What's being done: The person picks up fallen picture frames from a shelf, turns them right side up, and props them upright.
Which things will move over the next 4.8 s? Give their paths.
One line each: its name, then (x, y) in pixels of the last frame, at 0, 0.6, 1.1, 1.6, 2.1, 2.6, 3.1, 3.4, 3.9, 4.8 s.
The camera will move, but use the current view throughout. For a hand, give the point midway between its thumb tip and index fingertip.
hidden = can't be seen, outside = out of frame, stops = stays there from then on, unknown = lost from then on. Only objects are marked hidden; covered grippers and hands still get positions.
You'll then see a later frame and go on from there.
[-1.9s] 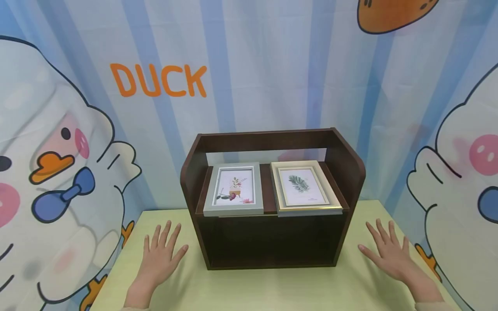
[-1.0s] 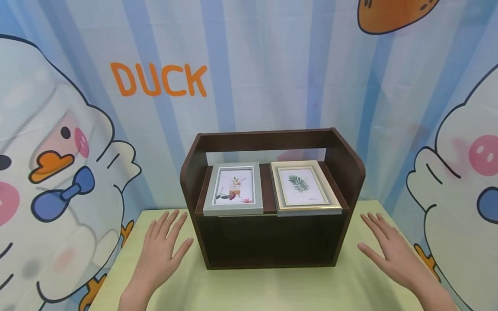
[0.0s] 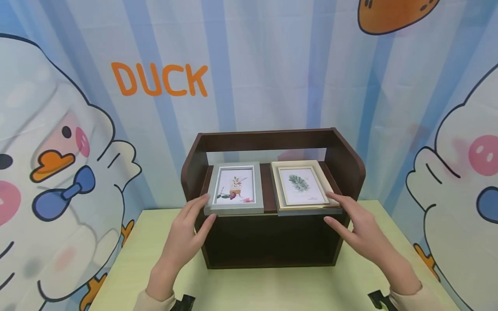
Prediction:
grey picture frame with flower print: (235, 187) (235, 187) (235, 187) (235, 187) (235, 186) (236, 186) (237, 183) (237, 179) (237, 176) (237, 170)
left hand: (215, 203) (225, 190) (223, 182) (219, 180) (216, 181) (216, 181) (216, 180) (215, 178) (214, 177) (215, 172)
right hand: (320, 203) (289, 187) (268, 178) (254, 182) (255, 183) (256, 181) (258, 179) (259, 177) (259, 174) (260, 170)

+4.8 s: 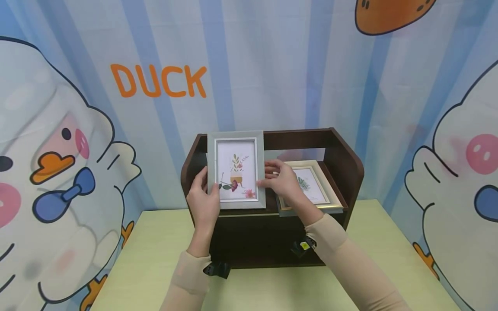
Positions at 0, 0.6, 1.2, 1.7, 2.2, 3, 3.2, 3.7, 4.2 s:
grey picture frame with flower print: (236, 170) (235, 166) (235, 164) (235, 164) (236, 163) (237, 161) stops
left hand: (214, 173) (215, 172) (215, 171) (215, 171) (216, 172) (219, 175) (221, 176) (225, 178) (230, 178)
right hand: (259, 171) (259, 167) (259, 165) (259, 165) (260, 163) (264, 150) (264, 146) (259, 141) (252, 136)

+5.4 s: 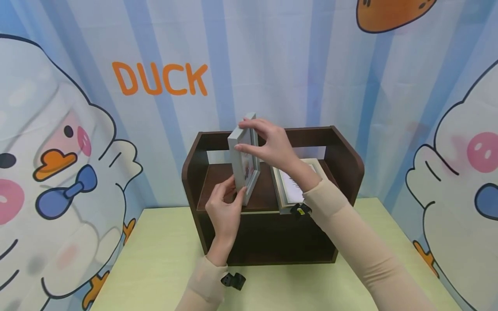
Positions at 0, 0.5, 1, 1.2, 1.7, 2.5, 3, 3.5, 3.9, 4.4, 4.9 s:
left hand: (242, 180) (248, 180) (252, 180) (252, 180) (244, 184) (241, 186) (230, 184) (222, 184) (219, 184) (220, 184) (225, 173)
right hand: (239, 139) (245, 139) (246, 138) (247, 139) (246, 139) (244, 139) (237, 140) (230, 142) (227, 142) (226, 142) (236, 134)

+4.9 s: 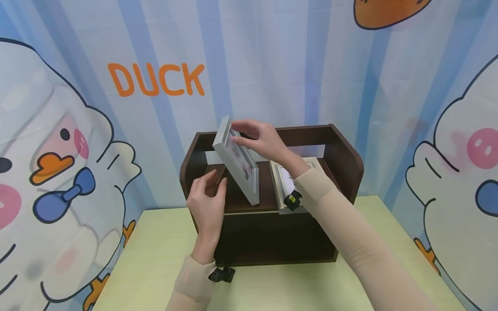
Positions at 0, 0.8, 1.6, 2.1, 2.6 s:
left hand: (223, 174) (233, 164) (232, 166) (223, 166) (218, 164)
right hand: (234, 135) (242, 143) (243, 147) (248, 148) (253, 151)

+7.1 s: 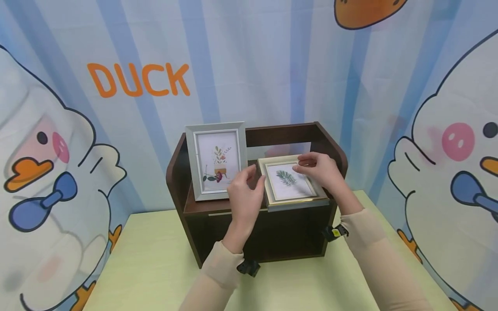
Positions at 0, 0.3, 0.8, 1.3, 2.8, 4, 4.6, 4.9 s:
gold picture frame with leaf print: (290, 181) (290, 181) (290, 180) (288, 181) (284, 170) (282, 161) stops
left hand: (260, 170) (264, 176) (266, 182) (266, 182) (260, 176) (257, 170) stops
right hand: (292, 163) (298, 166) (300, 173) (300, 172) (303, 163) (304, 155) stops

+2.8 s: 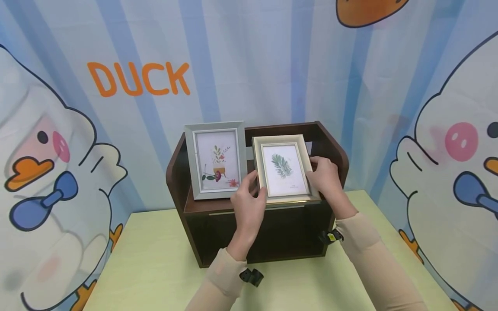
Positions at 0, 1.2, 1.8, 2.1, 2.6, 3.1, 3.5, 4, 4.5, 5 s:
gold picture frame with leaf print: (284, 170) (282, 160) (282, 158) stops
left hand: (260, 176) (257, 170) stops
right hand: (304, 163) (304, 155) (304, 153) (304, 153) (304, 152) (305, 152) (305, 153) (305, 153) (304, 153) (305, 149)

